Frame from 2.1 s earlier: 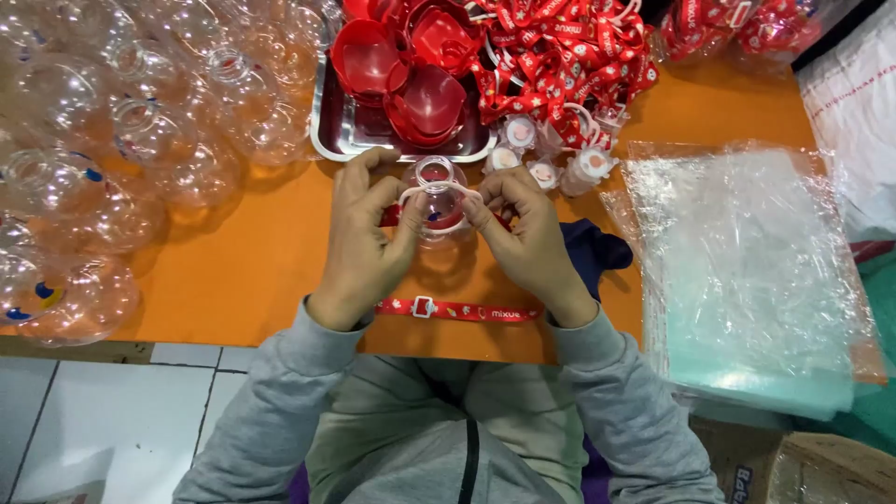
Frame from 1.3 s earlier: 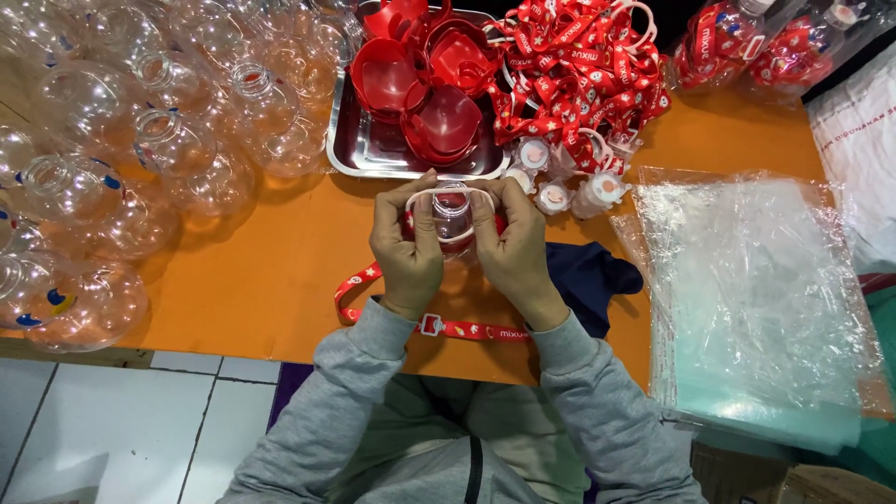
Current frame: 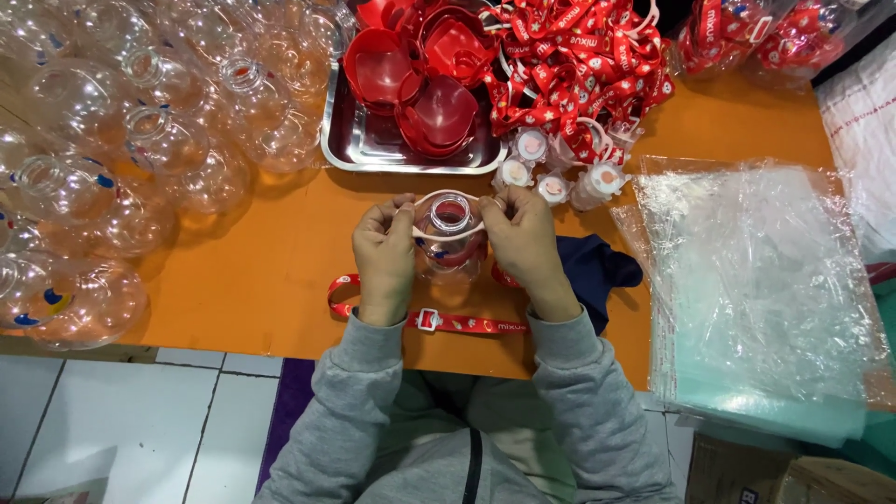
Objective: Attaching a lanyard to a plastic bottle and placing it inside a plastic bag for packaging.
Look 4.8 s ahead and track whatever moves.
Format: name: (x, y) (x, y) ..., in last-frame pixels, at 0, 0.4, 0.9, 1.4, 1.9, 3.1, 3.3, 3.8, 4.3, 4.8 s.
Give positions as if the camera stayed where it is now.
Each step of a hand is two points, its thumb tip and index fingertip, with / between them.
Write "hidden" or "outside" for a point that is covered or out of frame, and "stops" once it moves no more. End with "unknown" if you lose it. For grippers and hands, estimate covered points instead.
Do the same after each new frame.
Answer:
clear plastic bottle: (451, 239) (451, 239) (451, 239) (451, 239) (453, 229) (443, 218) (447, 218) (436, 218) (425, 213) (435, 232)
red lanyard with white ring: (445, 321) (444, 324) (440, 324) (445, 322) (437, 318) (454, 318) (453, 318) (497, 271) (557, 269) (513, 289)
left hand: (410, 207)/(411, 221) (405, 216)/(403, 234) (412, 224)/(409, 239) (407, 219)/(421, 254) (406, 226)/(415, 248) (475, 263)/(435, 198) (474, 265)/(436, 200) (467, 259)/(427, 199) (443, 249)/(402, 198) (458, 286)/(403, 183)
right hand: (483, 204)/(489, 224) (484, 218)/(489, 239) (486, 218)/(485, 240) (516, 202)/(491, 217) (424, 283)/(457, 206) (514, 224)/(516, 241) (486, 243)/(492, 209) (581, 214)/(567, 201) (642, 265)/(661, 250) (554, 274)/(548, 249)

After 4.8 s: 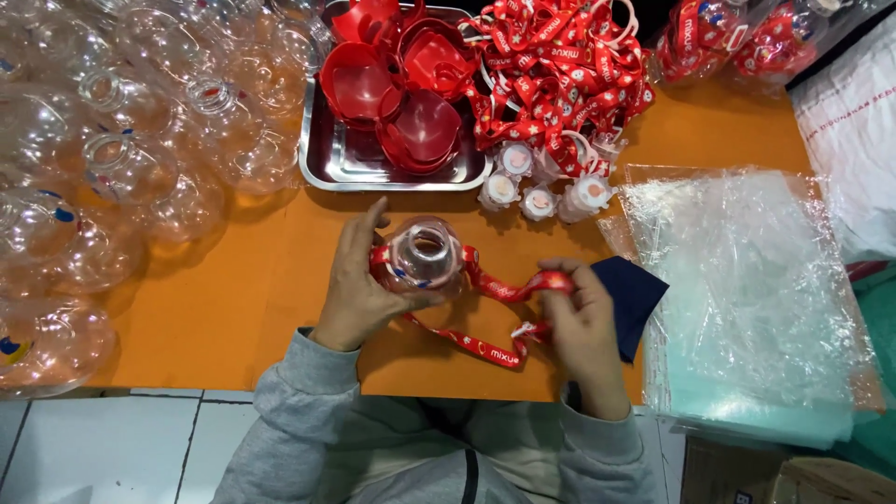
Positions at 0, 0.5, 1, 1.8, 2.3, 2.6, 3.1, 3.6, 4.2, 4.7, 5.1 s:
clear plastic bottle: (423, 260) (442, 255) (478, 267) (488, 260) (466, 237) (461, 242) (474, 246) (475, 245) (478, 247) (469, 248) (467, 247)
red lanyard with white ring: (504, 305) (494, 259) (422, 290) (405, 279) (493, 282) (489, 309) (493, 319) stops
white bottle cap: (592, 192) (592, 192) (592, 192) (592, 192) (592, 192) (592, 192) (592, 192) (598, 191) (610, 174) (492, 217) (483, 220)
left hand: (448, 306)/(387, 200) (455, 311)/(429, 218) (416, 277)/(427, 246) (405, 315)/(382, 231) (465, 262)/(444, 187) (463, 272)/(442, 197) (468, 280)/(454, 205) (470, 280)/(456, 205) (481, 293)/(460, 207) stops
right hand: (545, 289)/(539, 263) (456, 294)/(509, 229) (454, 313)/(480, 243) (459, 292)/(501, 228) (497, 287)/(506, 241) (515, 299)/(515, 260) (592, 213)/(614, 200) (581, 203)/(608, 185) (610, 179)/(616, 178) (490, 237)/(497, 221) (483, 237)/(484, 226)

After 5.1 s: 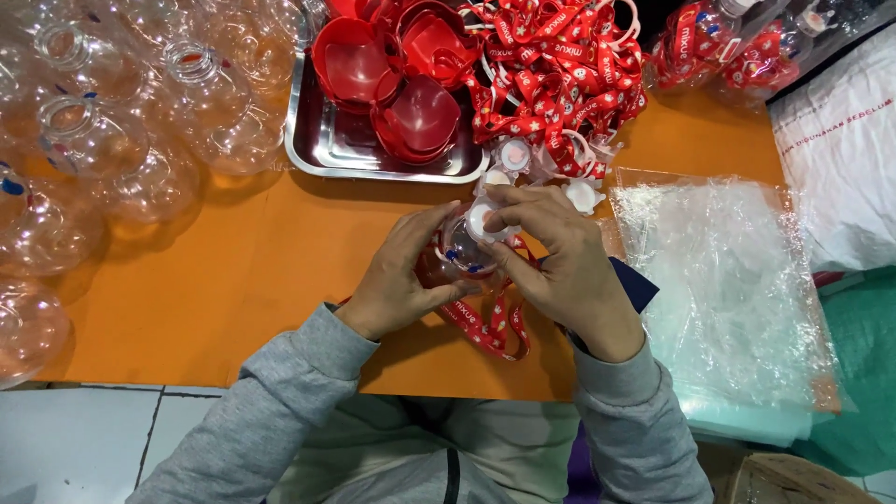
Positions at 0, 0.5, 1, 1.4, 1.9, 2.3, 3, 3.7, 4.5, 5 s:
clear plastic bottle: (462, 248) (465, 250) (469, 249) (465, 246) (468, 246) (466, 244) (466, 244) (466, 243) (472, 254) (484, 261)
white bottle cap: (484, 221) (492, 223) (490, 223) (489, 219) (490, 222) (489, 220) (486, 217) (485, 218) (489, 227) (502, 236)
left hand: (473, 289)/(460, 203) (476, 291)/(461, 204) (476, 291)/(459, 206) (478, 288)/(459, 205) (476, 289)/(457, 207) (476, 289)/(457, 205) (479, 288)/(451, 205) (481, 291)/(450, 207) (469, 283)/(434, 202) (455, 291)/(430, 210)
right hand: (486, 240)/(488, 230) (475, 238)/(506, 203) (485, 245)/(473, 206) (481, 240)/(479, 205) (476, 251)/(480, 187) (468, 233)/(496, 192) (459, 232)/(510, 184) (457, 232)/(509, 188) (487, 309)/(537, 268) (499, 312)/(530, 278)

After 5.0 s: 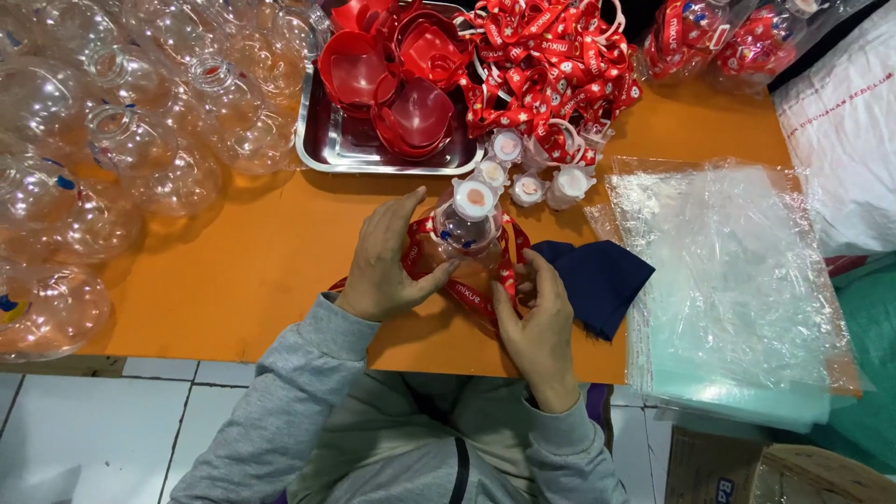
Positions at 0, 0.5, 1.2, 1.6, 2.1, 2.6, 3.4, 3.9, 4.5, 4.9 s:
red lanyard with white ring: (479, 294) (477, 296) (410, 277) (478, 297) (480, 270) (469, 217) (437, 211) (437, 215) (441, 249) (486, 259)
left hand: (453, 267)/(426, 190) (459, 287)/(447, 251) (454, 325)/(454, 321) (449, 312)/(455, 296) (425, 284)/(432, 261) (416, 188)/(427, 197) (408, 180)/(409, 184) (390, 203)/(394, 203) (450, 268)/(449, 251) (454, 268)/(424, 244)
right hand: (495, 285)/(524, 254) (535, 292)/(538, 268) (476, 322)/(472, 298) (523, 291)/(526, 296) (556, 239)/(556, 260) (553, 237)/(556, 246) (560, 225)/(550, 217) (563, 237)/(557, 246) (483, 274)/(490, 290) (473, 281)/(487, 293)

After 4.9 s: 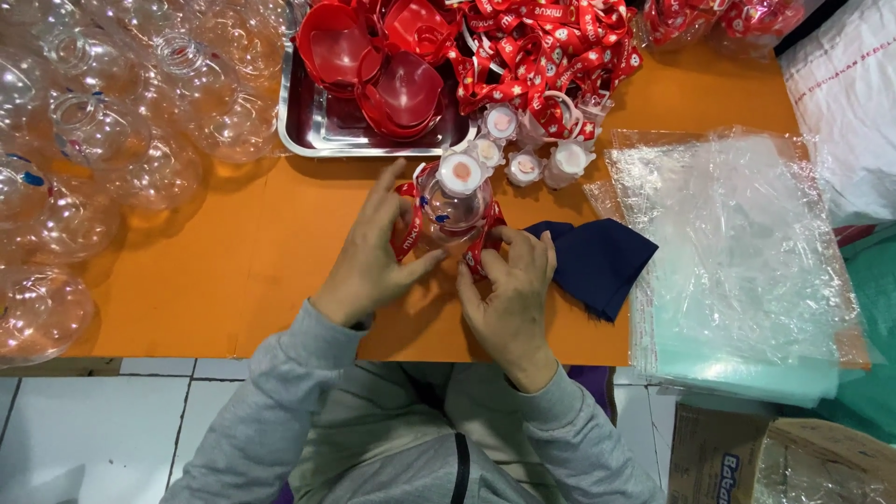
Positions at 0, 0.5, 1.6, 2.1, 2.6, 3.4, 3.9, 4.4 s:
clear plastic bottle: (455, 204) (462, 200) (469, 193) stops
red lanyard with white ring: (476, 241) (481, 237) (459, 237) (466, 232) (468, 223) stops
white bottle cap: (459, 172) (475, 163) (474, 158) (474, 158) (473, 154) stops
left hand: (442, 252)/(409, 228) (463, 244)/(426, 199) (462, 266)/(467, 247) (444, 240)/(447, 234) (440, 227)/(428, 216) (424, 228)/(424, 201) (463, 253)/(426, 168) (448, 252)/(424, 171)
right hand: (464, 265)/(479, 276) (462, 270)/(477, 281) (472, 278)/(463, 238) (505, 251)/(492, 237) (509, 239)/(512, 194) (499, 231)/(501, 185) (492, 235)/(505, 186) (480, 240)/(508, 194)

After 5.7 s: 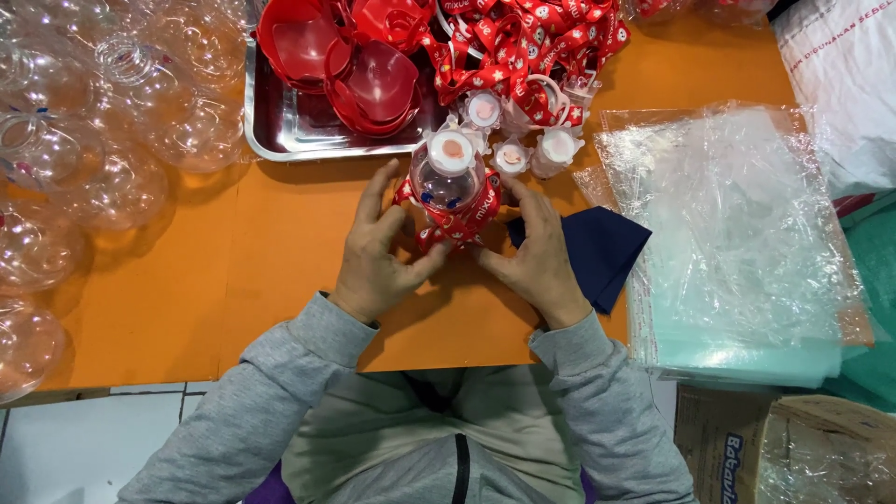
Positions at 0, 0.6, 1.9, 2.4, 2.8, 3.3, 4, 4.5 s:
clear plastic bag: (724, 227) (724, 227) (724, 227) (724, 227) (724, 227) (724, 227) (825, 202) (620, 197)
left hand: (445, 244)/(408, 242) (415, 236)/(397, 205) (450, 252)/(409, 168) (430, 245)/(395, 171) (542, 328)/(552, 295) (619, 342)/(610, 280) (656, 311)/(646, 257) (592, 285)/(613, 239)
right hand: (469, 250)/(500, 178) (484, 224)/(494, 188) (476, 248)/(493, 188) (465, 270)/(506, 174) (576, 235)/(611, 195) (698, 249)/(727, 245) (793, 260)/(806, 230) (612, 356)/(592, 297)

